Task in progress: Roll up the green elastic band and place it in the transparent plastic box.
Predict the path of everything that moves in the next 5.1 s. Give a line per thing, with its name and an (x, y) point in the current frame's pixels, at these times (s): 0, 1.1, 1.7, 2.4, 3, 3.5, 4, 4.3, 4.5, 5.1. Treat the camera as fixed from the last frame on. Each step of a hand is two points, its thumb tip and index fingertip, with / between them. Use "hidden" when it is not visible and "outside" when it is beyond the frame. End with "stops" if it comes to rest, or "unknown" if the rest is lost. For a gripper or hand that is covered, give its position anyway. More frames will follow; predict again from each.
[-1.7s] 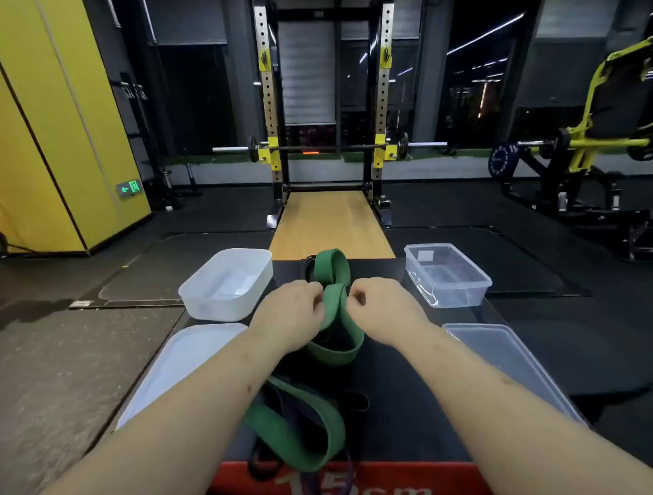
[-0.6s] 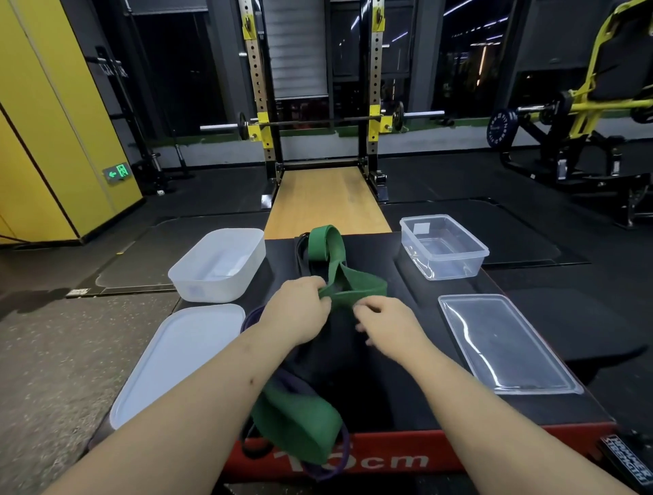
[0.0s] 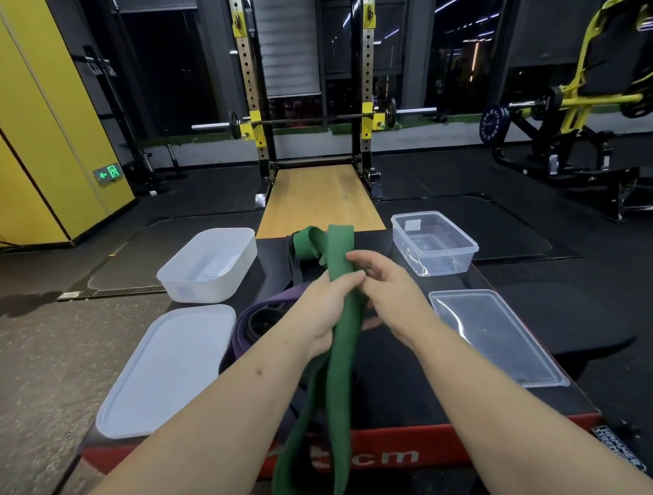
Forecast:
green elastic band: (345, 316) (375, 311) (360, 278) (357, 286) (367, 290) (358, 294) (354, 283) (358, 287) (358, 292) (379, 312)
left hand: (362, 275)/(371, 267) (376, 317)/(388, 297) (362, 288)/(370, 282) (360, 276)/(365, 284) (372, 286)/(381, 291) (362, 292)/(367, 297) (362, 294)/(368, 293) (362, 292)/(369, 294) (365, 301)/(372, 299) (395, 323)/(414, 338)
right hand: (358, 278)/(347, 257) (382, 252)/(367, 254) (366, 210)/(354, 196) (359, 253)/(359, 245) (355, 267)/(341, 254) (356, 266)/(367, 244) (352, 227)/(344, 224) (358, 249)/(356, 251) (363, 269)/(361, 269) (388, 327)/(375, 332)

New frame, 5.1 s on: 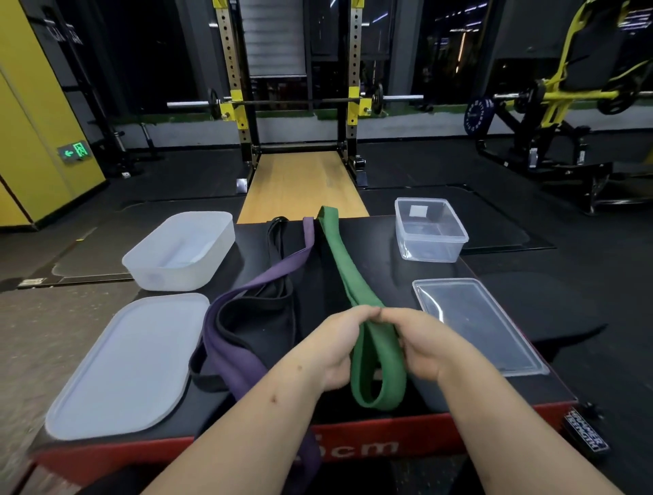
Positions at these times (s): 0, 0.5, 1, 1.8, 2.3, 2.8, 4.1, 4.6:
green elastic band: (362, 301) (373, 311) (371, 312) (356, 323) stops
left hand: (380, 312)/(398, 328) (347, 360)/(348, 345) (314, 361)/(321, 350) (349, 390)/(360, 358) (386, 449)/(380, 397) (387, 432)/(380, 406) (381, 415)/(379, 405) (383, 421)/(377, 399)
right hand: (371, 316)/(358, 322) (382, 345)/(378, 343) (386, 364)/(387, 345) (373, 366)/(368, 342) (379, 376)/(382, 384) (391, 443)/(387, 414) (385, 408)/(384, 405) (385, 429)/(377, 398)

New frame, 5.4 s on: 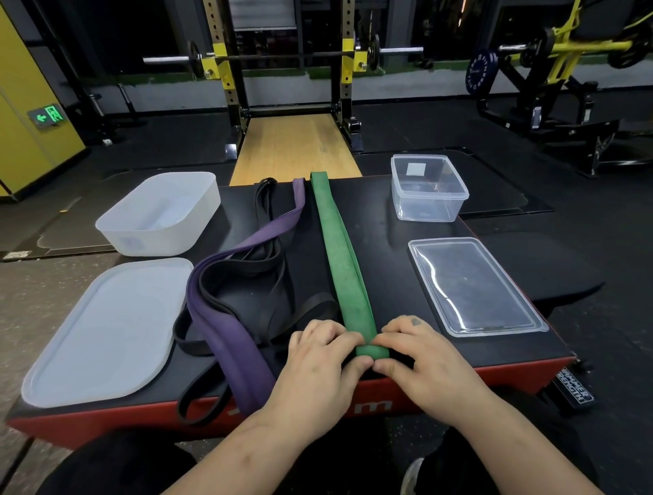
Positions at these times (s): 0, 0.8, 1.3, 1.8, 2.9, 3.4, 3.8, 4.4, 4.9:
left hand: (370, 357)/(364, 341) (367, 351)/(359, 330) (365, 347)/(355, 322) (301, 295)/(288, 281) (365, 357)/(358, 324) (365, 345)/(357, 315) (364, 347)/(350, 316) (365, 347)/(353, 317) (363, 342)/(353, 315)
right hand: (370, 364)/(366, 346) (372, 359)/(367, 333) (367, 350)/(363, 315) (368, 347)/(364, 319) (365, 342)/(359, 323) (366, 346)/(362, 315) (368, 339)/(363, 312) (369, 341)/(362, 313) (365, 344)/(364, 317)

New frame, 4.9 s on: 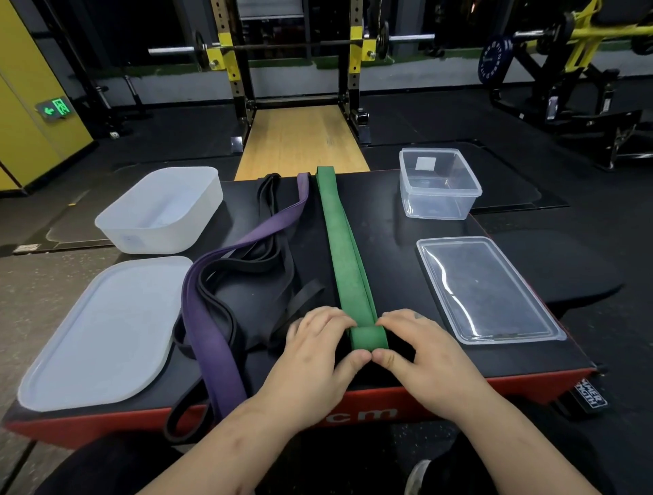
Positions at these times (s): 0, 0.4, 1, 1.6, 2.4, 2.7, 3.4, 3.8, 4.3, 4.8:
green elastic band: (349, 272) (349, 273) (351, 278) (351, 276) (357, 284) stops
left hand: (368, 350)/(358, 319) (367, 354)/(352, 318) (373, 368)/(358, 322) (375, 356)/(359, 315) (392, 373)/(372, 336) (384, 358)/(370, 319) (386, 373)/(365, 316) (383, 356)/(368, 312) (377, 349)/(360, 300) (379, 359)/(359, 311)
right hand: (371, 351)/(370, 322) (373, 352)/(368, 314) (374, 352)/(369, 324) (377, 347)/(371, 316) (388, 335)/(378, 336) (386, 365)/(375, 320) (386, 363)/(379, 327) (384, 367)/(377, 314) (382, 360)/(378, 305) (383, 348)/(374, 317)

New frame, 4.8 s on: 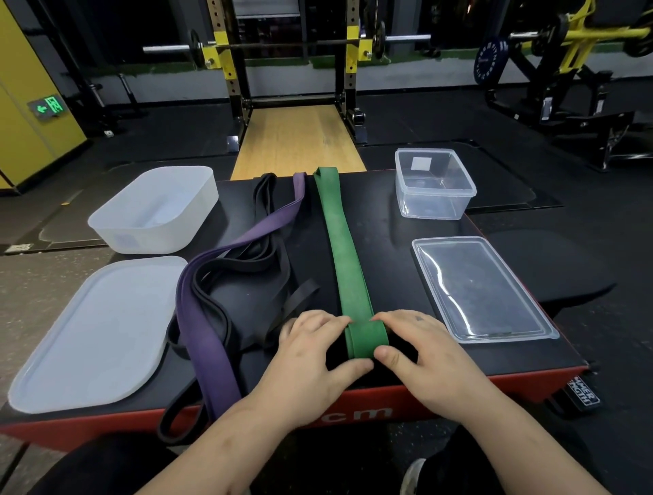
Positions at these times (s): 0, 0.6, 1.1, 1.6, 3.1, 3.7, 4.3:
right hand: (377, 348)/(369, 317) (375, 346)/(366, 310) (377, 348)/(368, 312) (376, 346)/(369, 316) (374, 355)/(369, 311) stops

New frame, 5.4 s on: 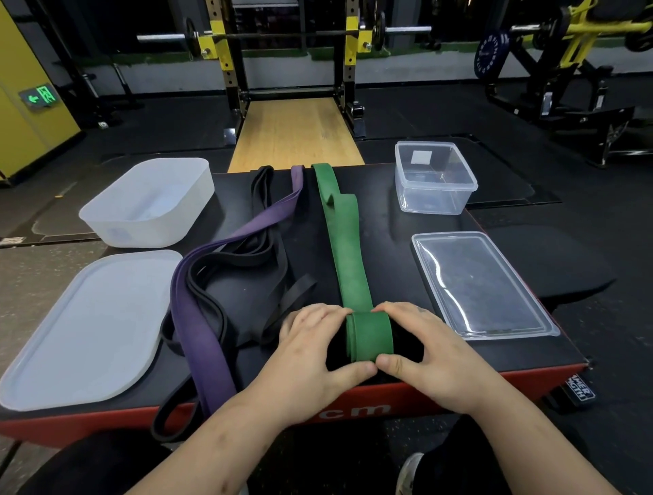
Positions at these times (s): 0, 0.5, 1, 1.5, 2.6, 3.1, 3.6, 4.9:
left hand: (376, 366)/(356, 305) (372, 355)/(353, 307) (375, 372)/(356, 304) (375, 365)/(357, 308) (374, 363)/(351, 306) (377, 382)/(356, 302) (377, 374)/(355, 302) (375, 363)/(350, 295)
right hand: (375, 358)/(370, 312) (373, 365)/(369, 304) (374, 359)/(370, 307) (376, 373)/(369, 309) (373, 379)/(368, 312) (375, 374)/(368, 313) (375, 378)/(367, 314) (364, 239)/(349, 241)

